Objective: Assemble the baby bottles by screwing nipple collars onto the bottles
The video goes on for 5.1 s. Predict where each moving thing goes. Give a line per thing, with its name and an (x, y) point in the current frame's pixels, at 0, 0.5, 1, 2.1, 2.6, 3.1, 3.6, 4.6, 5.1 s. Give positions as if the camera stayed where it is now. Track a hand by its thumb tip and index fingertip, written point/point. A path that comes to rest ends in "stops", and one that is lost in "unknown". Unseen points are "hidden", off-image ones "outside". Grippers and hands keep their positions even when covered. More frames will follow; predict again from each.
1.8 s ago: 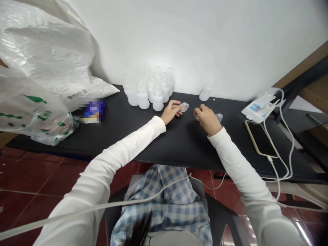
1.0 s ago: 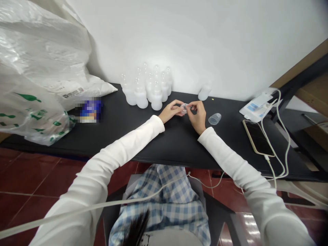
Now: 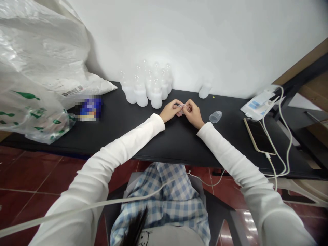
translucent screw collar: (182, 107) (181, 106) (182, 106) (183, 107) (183, 107) (182, 108) (183, 106) (182, 105) (209, 99)
clear silicone nipple: (183, 107) (182, 107) (182, 108) (184, 107) (183, 108) (183, 108) (184, 106) (185, 100) (210, 99)
left hand: (185, 106)/(182, 106) (182, 108)/(179, 104) (182, 109)/(179, 105) (183, 110)/(181, 106) (185, 104)/(180, 105) (184, 107)/(179, 107) (183, 109)/(180, 104) (182, 106)/(180, 101) (195, 102)/(193, 94)
right hand: (181, 106)/(186, 109) (180, 106)/(183, 107) (180, 106)/(184, 107) (178, 109)/(185, 106) (182, 103)/(184, 105) (181, 104)/(184, 106) (180, 106)/(184, 104) (184, 103)/(183, 104) (202, 97)/(209, 95)

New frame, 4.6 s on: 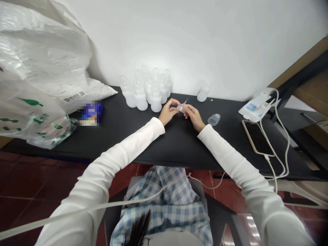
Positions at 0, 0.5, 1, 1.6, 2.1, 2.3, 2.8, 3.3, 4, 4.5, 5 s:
frosted baby bottle body: (203, 94) (203, 94) (203, 97) (168, 111) (162, 111) (163, 113) (163, 113) (166, 109) (167, 111) (169, 113) (162, 105)
translucent screw collar: (181, 108) (206, 102) (209, 103) (184, 110) (176, 115) (176, 115) (176, 114) (182, 109) (183, 115) (185, 115) (177, 104)
clear silicone nipple: (184, 104) (207, 102) (212, 103) (189, 109) (181, 115) (182, 114) (185, 111) (188, 109) (189, 114) (190, 117) (183, 104)
left hand: (181, 110)/(179, 105) (194, 105)/(191, 97) (202, 105)/(199, 101) (167, 118)/(162, 104) (159, 102)/(156, 110) (157, 101)/(156, 115) (160, 101)/(161, 116) (165, 109)/(159, 108) (169, 119)/(164, 105) (169, 121)/(165, 106) (164, 111)/(156, 100)
right hand: (183, 107)/(181, 108) (200, 100)/(207, 98) (204, 103)/(210, 102) (187, 111)/(187, 106) (182, 118)/(179, 119) (181, 122)/(177, 125) (181, 121)/(176, 123) (181, 114)/(181, 104) (185, 109)/(183, 102) (181, 118)/(183, 115) (200, 113)/(206, 109)

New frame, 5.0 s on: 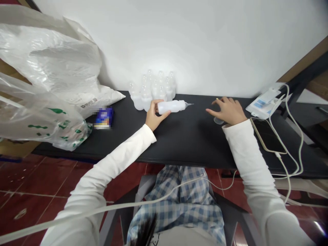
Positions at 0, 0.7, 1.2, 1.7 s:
frosted baby bottle body: (169, 107) (168, 115) (176, 118) (175, 117)
translucent screw collar: (182, 105) (182, 115) (191, 116) (190, 117)
clear silicone nipple: (189, 105) (188, 116) hidden hidden
clear dome bottle cap: (219, 120) (191, 116) (195, 115) hidden
left hand: (171, 112)/(163, 102) (169, 108)/(164, 113) (178, 126)/(171, 112) (176, 115)/(169, 114)
right hand: (206, 112)/(211, 108) (184, 123)/(182, 111) (191, 107)/(192, 118) (190, 111)/(187, 113)

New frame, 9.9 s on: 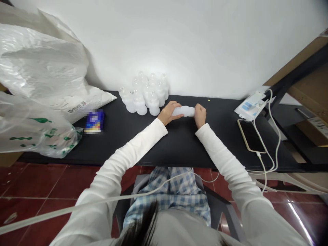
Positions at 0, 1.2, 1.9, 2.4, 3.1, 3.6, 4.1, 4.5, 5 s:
frosted baby bottle body: (182, 111) hidden (179, 104) (183, 101) (185, 94) stops
translucent screw collar: (193, 111) (189, 113) (200, 110) (198, 113) (192, 113) (184, 112) (186, 114) (180, 112) (182, 113)
clear dome bottle cap: hidden hidden (202, 108) (201, 110) (197, 112) (189, 112) stops
right hand: (197, 102)/(198, 111) (189, 111)/(188, 113) (195, 109)/(202, 104) (199, 107)/(201, 109) (197, 104)/(199, 112) (185, 112)/(190, 114) unknown

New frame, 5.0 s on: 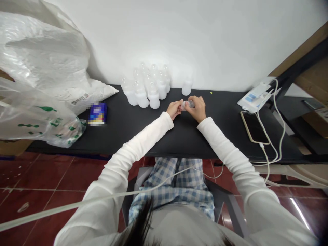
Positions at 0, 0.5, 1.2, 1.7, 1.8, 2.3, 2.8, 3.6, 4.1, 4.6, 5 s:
translucent screw collar: (184, 106) (186, 104) (175, 105) (179, 103) (182, 103) (183, 103) (177, 103) (178, 101) (182, 102) (181, 105) (179, 107)
clear silicone nipple: hidden hidden (179, 107) hidden hidden hidden hidden (184, 100) (186, 103) (185, 106) (182, 108)
clear dome bottle cap: (190, 105) (185, 106) (179, 107) (183, 105) (187, 105) (184, 104) (181, 103) (204, 102) stops
left hand: (185, 98)/(181, 105) (188, 101)/(183, 105) (176, 98)/(173, 101) (177, 94)/(175, 100) (180, 95)/(179, 101) (184, 98)/(178, 105) (178, 98)/(173, 102) (177, 96)/(176, 102) (183, 98)/(179, 100) (183, 100)/(181, 102) (179, 103)/(179, 106)
right hand: (185, 102)/(187, 102) (191, 95)/(192, 102) (184, 105)/(185, 109) (181, 103)/(184, 102) (181, 102)/(186, 102) (189, 94)/(188, 104) (179, 106)/(178, 104) (197, 101)/(205, 97) (182, 106)/(183, 104) (180, 108)/(183, 103) (179, 109)/(182, 107)

